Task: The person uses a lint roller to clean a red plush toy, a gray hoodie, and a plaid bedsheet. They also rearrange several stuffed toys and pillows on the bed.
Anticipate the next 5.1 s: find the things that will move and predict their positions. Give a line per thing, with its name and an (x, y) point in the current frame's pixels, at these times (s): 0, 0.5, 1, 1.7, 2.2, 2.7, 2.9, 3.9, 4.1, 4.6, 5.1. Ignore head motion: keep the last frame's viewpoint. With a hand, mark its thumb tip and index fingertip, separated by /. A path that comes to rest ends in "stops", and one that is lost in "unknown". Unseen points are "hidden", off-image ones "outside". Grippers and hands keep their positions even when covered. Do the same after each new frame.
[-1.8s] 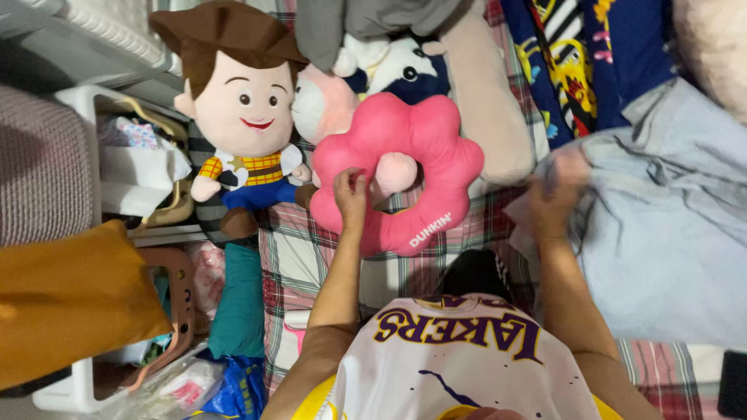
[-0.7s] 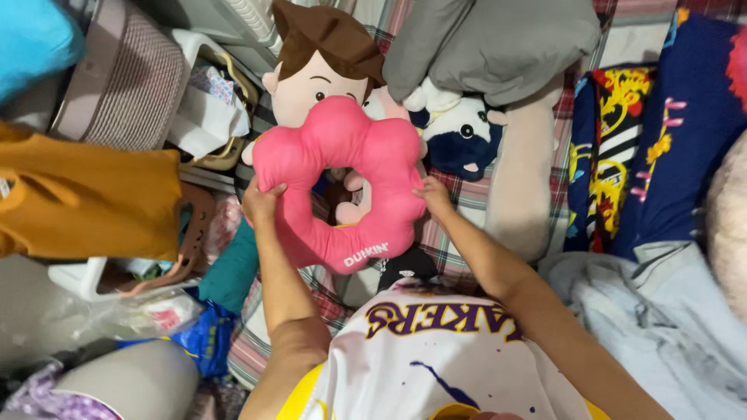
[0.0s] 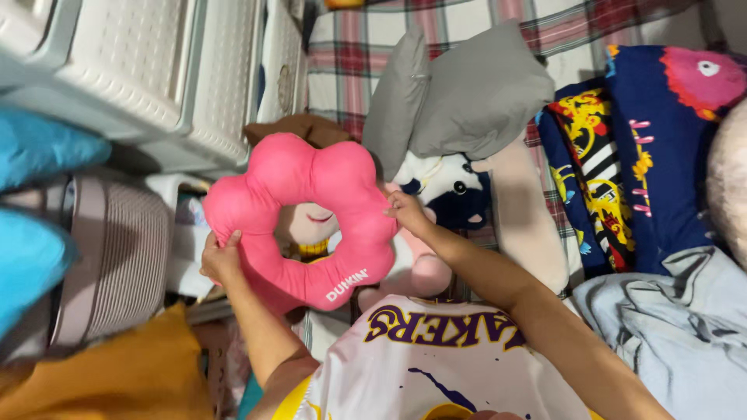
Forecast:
pink flower-shaped Dunkin donut pillow: (303, 222) (449, 65) (449, 65) (449, 65) (449, 65) (449, 65) (449, 65) (449, 65) (449, 65) (449, 65) hidden
long pale pink plush: (525, 216) (517, 169) (552, 121) (670, 59) outside outside outside outside outside outside hidden
gray square pillow: (397, 99) (397, 99) (397, 99) (397, 99) (397, 99) (397, 99) (397, 99) outside outside outside outside
left hand: (248, 232)/(226, 228) (399, 118)/(396, 98) (469, 102)/(444, 60) (540, 44)/(563, 42) outside (746, 20)/outside (601, 0)/outside (439, 21)/(423, 14) outside outside outside
right hand: (383, 213)/(386, 207) (504, 177)/(513, 167) (537, 126)/(544, 109) (630, 100)/(663, 41) outside outside outside outside outside outside outside

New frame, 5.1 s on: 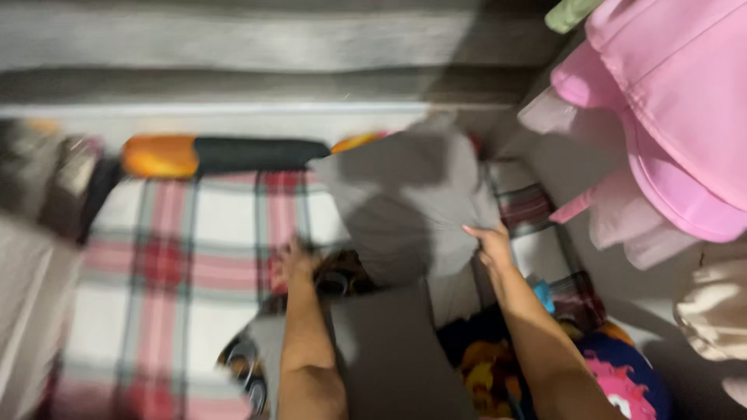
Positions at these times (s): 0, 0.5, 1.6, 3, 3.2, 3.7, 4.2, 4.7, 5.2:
gray square pillow: (409, 204) (547, 144) (492, 152) (469, 209) stops
gray square pillow: (373, 356) (373, 356) hidden (292, 388) (294, 250) (391, 139) (372, 160) (369, 174) (369, 174)
black pillow with gold chain pattern: (298, 309) (298, 309) (298, 309) (298, 309) (298, 309) (298, 309) (298, 309) (321, 405) (293, 320)
left hand: (329, 257)/(287, 238) (358, 237)/(339, 207) (412, 187)/(410, 184) outside (220, 285)/(214, 266) (360, 125)/(379, 120) (356, 168)/(354, 145) (214, 410)/(183, 409) (171, 385)/(178, 375)
right hand: (465, 228)/(474, 207) (566, 204)/(566, 200) (507, 182)/(517, 173) (379, 314)/(381, 311) (355, 277)/(372, 266) (321, 271)/(350, 229) (325, 283)/(350, 239) (355, 297)/(370, 282) (369, 266)/(362, 254)

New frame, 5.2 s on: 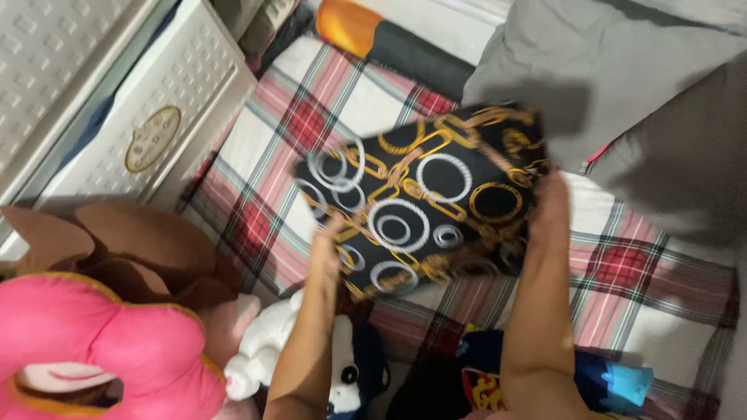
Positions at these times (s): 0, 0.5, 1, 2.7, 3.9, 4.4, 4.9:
Woody cowboy plush: (123, 257) (123, 257) (123, 257) (123, 257) (192, 211) (272, 105) (301, 108)
black pillow with gold chain pattern: (420, 201) (396, 58) (453, 44) (453, 90) stops
navy and white cat plush: (309, 356) (309, 356) hidden (326, 384) hidden (295, 278) (295, 278)
left hand: (334, 211)/(335, 206) (331, 61)/(320, 40) (459, 89)/(436, 41) (256, 411)/(247, 393) (16, 284)/(25, 304) (70, 86)/(85, 117) (190, 89)/(198, 104)
right hand: (533, 179)/(527, 165) (413, 205)/(448, 167) (419, 196)/(459, 156) (363, 380)/(364, 342) (172, 328)/(203, 316) (255, 136)/(266, 115) (368, 176)/(362, 177)

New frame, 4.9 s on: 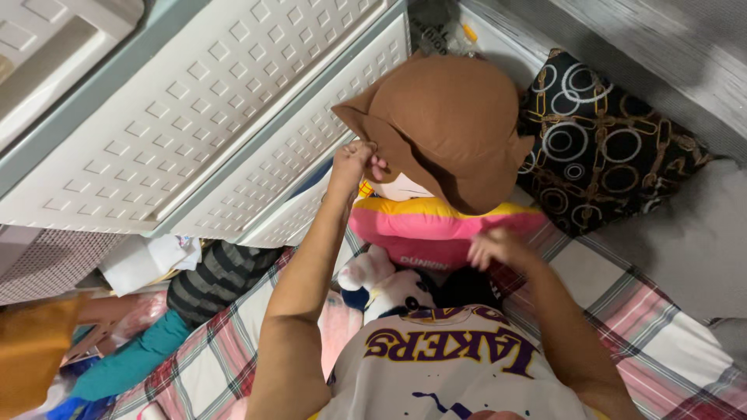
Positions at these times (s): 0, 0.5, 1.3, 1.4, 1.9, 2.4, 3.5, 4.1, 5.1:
pink flower-shaped Dunkin donut pillow: (438, 233) (438, 233) (438, 233) (438, 233) (438, 233) (438, 233) (458, 69) (417, 85) (417, 85)
Woody cowboy plush: (434, 146) (419, 112) outside outside outside outside outside outside outside
left hand: (373, 142)/(375, 154) (379, 134)/(374, 128) outside outside outside outside outside outside outside
right hand: (484, 228)/(477, 227) (466, 112)/(462, 112) outside outside outside (451, 69)/(448, 37) (438, 77)/(422, 77) outside outside

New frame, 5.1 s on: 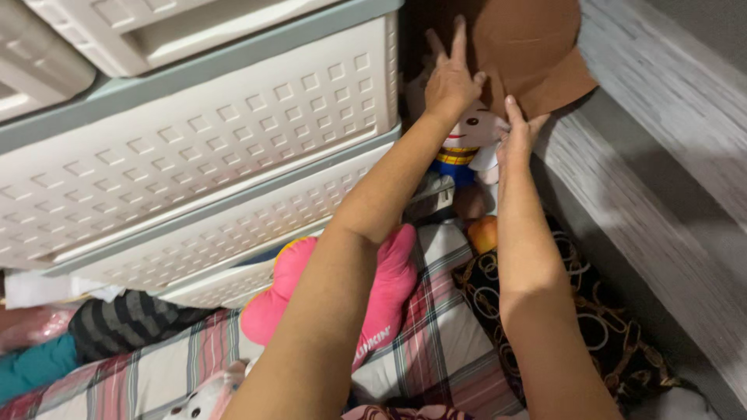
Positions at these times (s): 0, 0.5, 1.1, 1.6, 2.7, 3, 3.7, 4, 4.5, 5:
Woody cowboy plush: (484, 105) (488, 99) (478, 96) hidden (546, 132) stops
pink and white bear plush: (210, 397) (210, 397) (210, 397) outside outside outside (540, 268) (532, 259) (525, 251) (525, 251)
navy and white cat plush: hidden hidden (329, 407) (329, 407) (329, 407) (329, 407) (329, 407) (329, 407) outside (277, 415)
left hand: (484, 79)/(457, 13) (417, 218)/(400, 162) (417, 231)/(396, 176) outside (176, 404)/(199, 355) (425, 338)/(438, 305) (531, 280)/(506, 230) (499, 287)/(494, 249) (273, 377)/(271, 374) outside/(219, 390)
right hand: (511, 100)/(551, 97) (503, 91)/(533, 91) (502, 99)/(555, 96) (286, 400)/(279, 389) (317, 368)/(322, 348) outside (521, 287)/(550, 267) (513, 283)/(532, 272) (368, 403)/(377, 390) (308, 418)/(308, 392)

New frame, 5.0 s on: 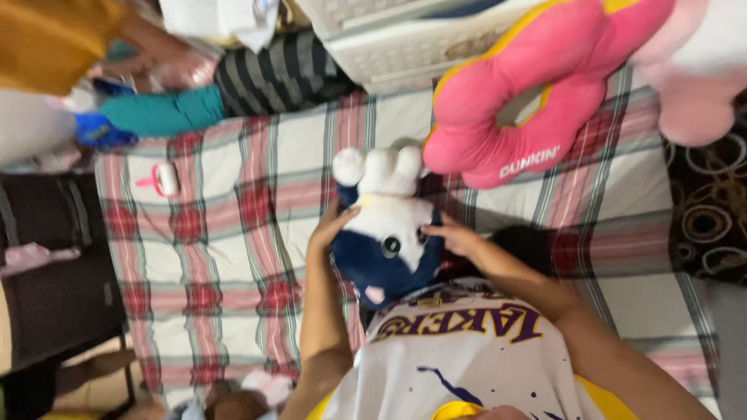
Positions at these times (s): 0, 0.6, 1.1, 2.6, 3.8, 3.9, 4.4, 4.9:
pink flower-shaped Dunkin donut pillow: (537, 96) (537, 96) (537, 96) (537, 96) (567, 161) (555, 176) (591, 304) (695, 364)
navy and white cat plush: (383, 231) (446, 211) (659, 229) outside outside stops
left hand: (358, 214)/(348, 195) (447, 234)/(459, 160) outside outside (523, 149)/(530, 81) (519, 159)/(517, 99) (555, 234)/(565, 228) (563, 244)/(575, 233)
right hand: (424, 227)/(419, 211) (503, 217)/(494, 199) (698, 250)/(681, 218) outside (612, 151)/(640, 152) (565, 166)/(578, 158) (487, 281)/(566, 285) (710, 374)/(740, 362)

